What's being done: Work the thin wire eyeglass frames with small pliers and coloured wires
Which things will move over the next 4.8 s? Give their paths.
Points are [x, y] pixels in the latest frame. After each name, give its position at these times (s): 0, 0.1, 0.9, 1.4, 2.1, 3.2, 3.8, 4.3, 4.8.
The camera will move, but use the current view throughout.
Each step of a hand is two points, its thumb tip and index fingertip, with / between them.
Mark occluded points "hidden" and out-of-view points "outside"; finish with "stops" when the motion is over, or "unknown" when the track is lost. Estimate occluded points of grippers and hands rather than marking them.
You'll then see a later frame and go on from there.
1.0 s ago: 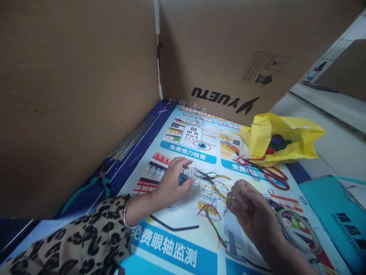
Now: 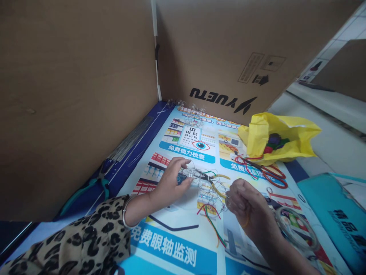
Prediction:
thin silver wire frame with coloured wire ties: [208, 190] [208, 190] [209, 189] [209, 189] [210, 188] [211, 189] [210, 186] [218, 178] [258, 190]
left hand: [189, 178]/[192, 163] [189, 179]/[192, 163] [191, 181]/[195, 166] [191, 181]/[194, 165] [192, 181]/[197, 175] [188, 178]/[195, 175] [187, 166]/[190, 164] [188, 161]/[190, 154] [217, 171]/[212, 138]
right hand: [237, 185]/[242, 198] [236, 186]/[241, 198] [234, 188]/[238, 198] [234, 190]/[237, 201] [233, 191]/[236, 205] [236, 192]/[239, 205] [235, 184]/[237, 195] [263, 162]/[265, 173] [353, 128]/[355, 160]

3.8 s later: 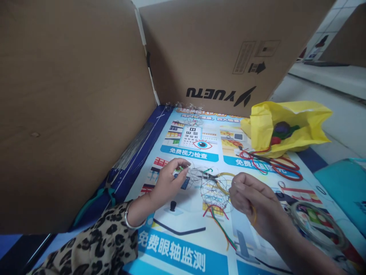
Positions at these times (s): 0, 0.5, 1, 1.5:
thin silver wire frame with coloured wire ties: [210, 186] [213, 179] [245, 189] [255, 182]
left hand: [186, 168]/[189, 166] [184, 163]/[185, 156] [203, 173]/[196, 139] [219, 174]/[214, 145]
right hand: [235, 182]/[239, 194] [255, 158]/[260, 169] [336, 112]/[347, 147] [328, 109]/[322, 135]

